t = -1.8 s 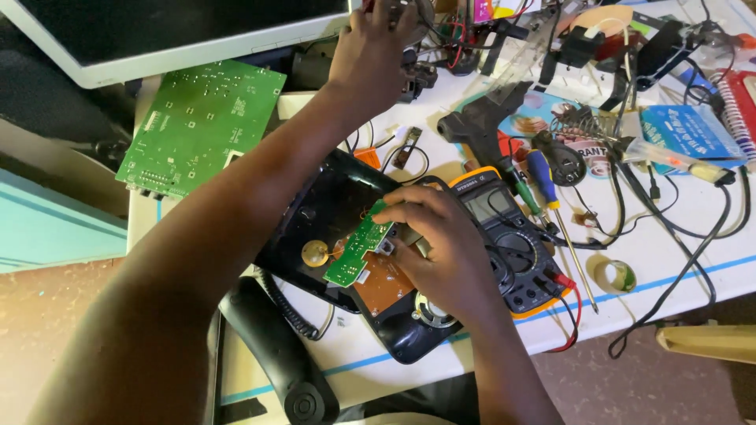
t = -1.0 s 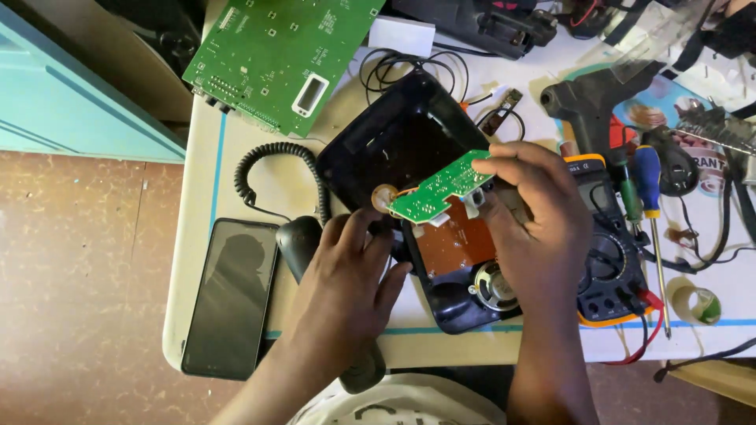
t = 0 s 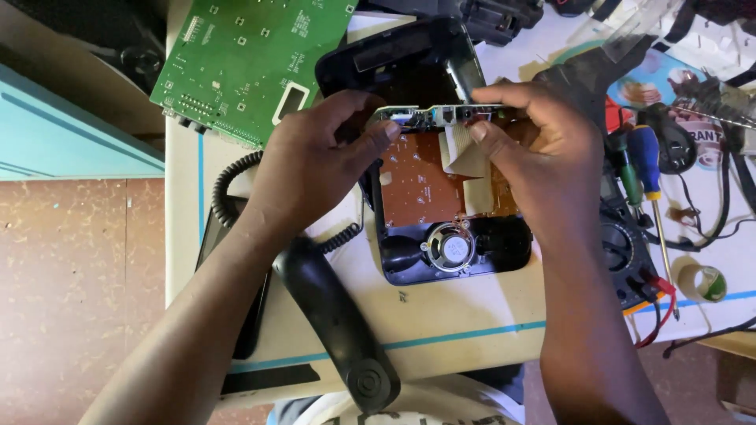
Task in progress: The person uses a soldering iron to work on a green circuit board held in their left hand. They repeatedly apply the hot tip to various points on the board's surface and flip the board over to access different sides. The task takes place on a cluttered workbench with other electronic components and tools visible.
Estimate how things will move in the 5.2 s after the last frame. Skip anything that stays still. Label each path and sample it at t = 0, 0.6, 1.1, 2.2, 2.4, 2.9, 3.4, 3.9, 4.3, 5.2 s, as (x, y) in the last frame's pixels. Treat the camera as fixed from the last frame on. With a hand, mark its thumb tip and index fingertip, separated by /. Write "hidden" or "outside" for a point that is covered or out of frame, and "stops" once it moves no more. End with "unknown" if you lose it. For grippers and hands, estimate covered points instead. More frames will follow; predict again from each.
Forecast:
small green circuit board: (437, 116) (423, 145) (430, 161) (443, 142) (439, 128) (431, 125) stops
black telephone half with speaker and brown board: (451, 207) (450, 225) stops
left hand: (392, 131)/(383, 111) (402, 195)/(401, 127) (396, 199)/(412, 132) (369, 130)/(386, 114) (380, 153)/(385, 140) (379, 148)/(375, 146) (378, 147)/(375, 153) (378, 147)/(373, 156) (378, 148)/(374, 158) (379, 148)/(378, 161)
right hand: (473, 128)/(479, 94) (458, 166)/(454, 116) (452, 192)/(457, 123) (481, 152)/(471, 115) (484, 126)/(483, 94) (475, 127)/(493, 82) (440, 168)/(474, 79) (444, 166)/(477, 80) (442, 168)/(475, 80) (441, 171)/(474, 82)

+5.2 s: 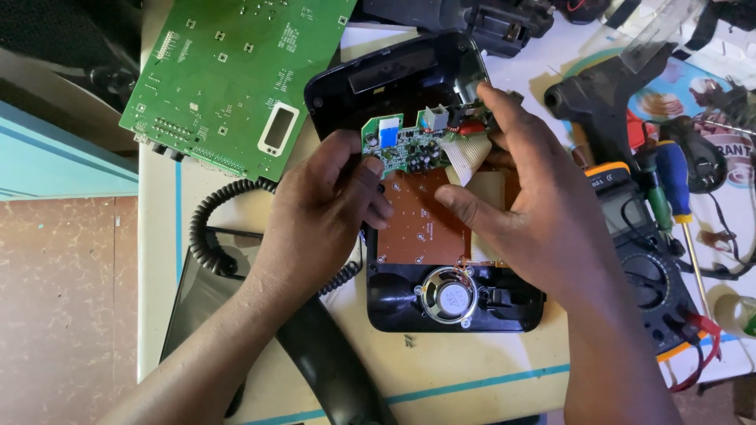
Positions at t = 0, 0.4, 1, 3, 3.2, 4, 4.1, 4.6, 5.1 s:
small green circuit board: (430, 139) (431, 140) (430, 140) (419, 139) (416, 139) (421, 151) (418, 155) (421, 161) (426, 162)
left hand: (375, 164)/(373, 179) (374, 166)/(372, 182) (381, 165)/(355, 191) (370, 167)/(345, 190) (369, 165)/(350, 188) (387, 168)/(395, 147) (389, 173)/(394, 152) (403, 193)/(395, 151) (398, 184)/(391, 149)

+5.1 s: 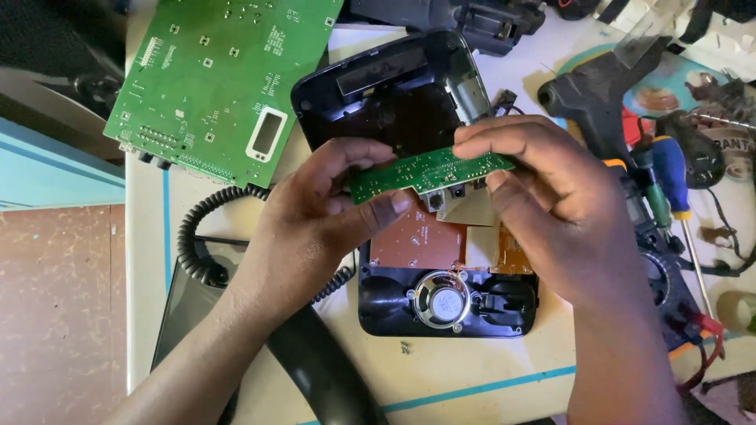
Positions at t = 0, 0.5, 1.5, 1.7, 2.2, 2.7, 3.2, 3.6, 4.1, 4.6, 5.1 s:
small green circuit board: (430, 175) (430, 176) (429, 182) (429, 184) (428, 184) (425, 186) (422, 190) stops
left hand: (402, 200)/(392, 160) (403, 205)/(394, 165) (407, 224)/(400, 171) (405, 225)/(399, 169) (404, 224)/(399, 170) (403, 220)/(397, 170) (400, 228)/(398, 169) (394, 229)/(399, 159) (392, 231)/(395, 138) stops
right hand: (496, 179)/(461, 151) (493, 191)/(456, 160) (498, 223)/(448, 184) (506, 213)/(459, 172) (495, 225)/(444, 173) (477, 216)/(435, 175) (479, 214)/(448, 165) (426, 236)/(420, 140) (423, 232)/(420, 139) (427, 231)/(418, 141) (422, 232)/(417, 146)

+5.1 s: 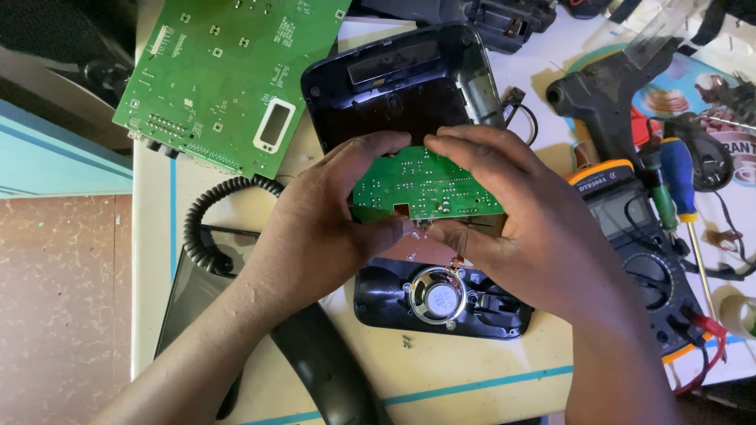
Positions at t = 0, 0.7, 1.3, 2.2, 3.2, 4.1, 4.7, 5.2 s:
small green circuit board: (428, 184) (428, 160) (448, 152) (428, 179) (432, 181) (437, 188) stops
soldering iron with clear handle: hidden hidden hidden outside outside (651, 190) (629, 205) (618, 201)
left hand: (400, 225)/(407, 138) (409, 187)/(381, 118) (384, 159)/(362, 163) (396, 195)/(397, 173) (408, 195)/(394, 193) (414, 211)/(406, 193) (418, 218)/(411, 185) (418, 219)/(411, 186)
right hand: (431, 230)/(429, 144) (456, 201)/(454, 135) (479, 164)/(489, 138) (707, 208)/(697, 188) outside (690, 186)/(655, 174) (683, 194)/(667, 203) (667, 190)/(652, 197)

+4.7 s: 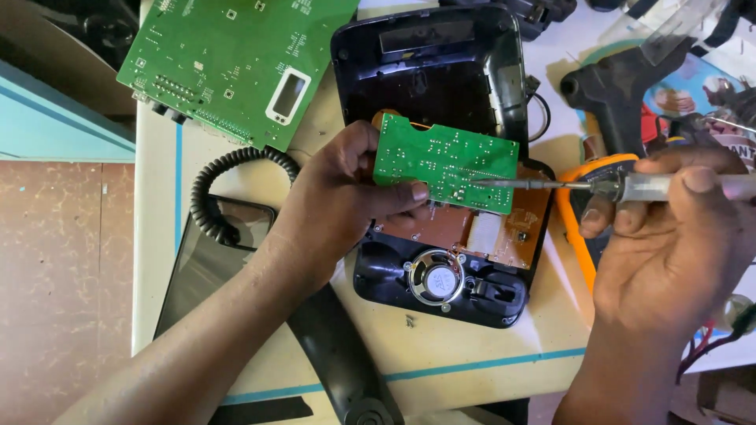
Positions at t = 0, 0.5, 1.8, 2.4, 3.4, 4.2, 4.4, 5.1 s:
soldering iron with clear handle: (632, 187) (620, 184) (617, 188) (618, 188) (607, 180) (611, 184) (614, 186) (610, 193)
right hand: (687, 175)/(670, 185) (670, 173)/(654, 180) (660, 178)/(640, 176) (658, 182)/(642, 179) (651, 165)/(630, 166) (662, 176)/(642, 171) (659, 178)/(641, 173) (655, 195)/(637, 183)

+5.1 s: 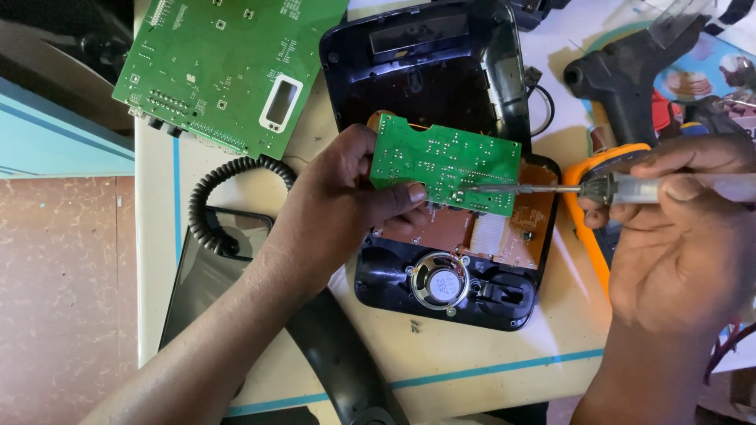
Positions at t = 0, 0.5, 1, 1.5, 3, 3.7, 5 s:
soldering iron with clear handle: (619, 189) (620, 191) (622, 197) (621, 195) (612, 220) (618, 213) (619, 211)
left hand: (422, 189)/(413, 167) (421, 189)/(413, 167) (421, 190)/(411, 169) (421, 191)/(409, 169) (420, 190)/(402, 177) stops
right hand: (668, 190)/(648, 177) (673, 190)/(648, 179) (669, 190)/(649, 185) (672, 197)/(649, 190) (666, 229)/(641, 214) (675, 218)/(650, 207) (672, 219)/(649, 206)

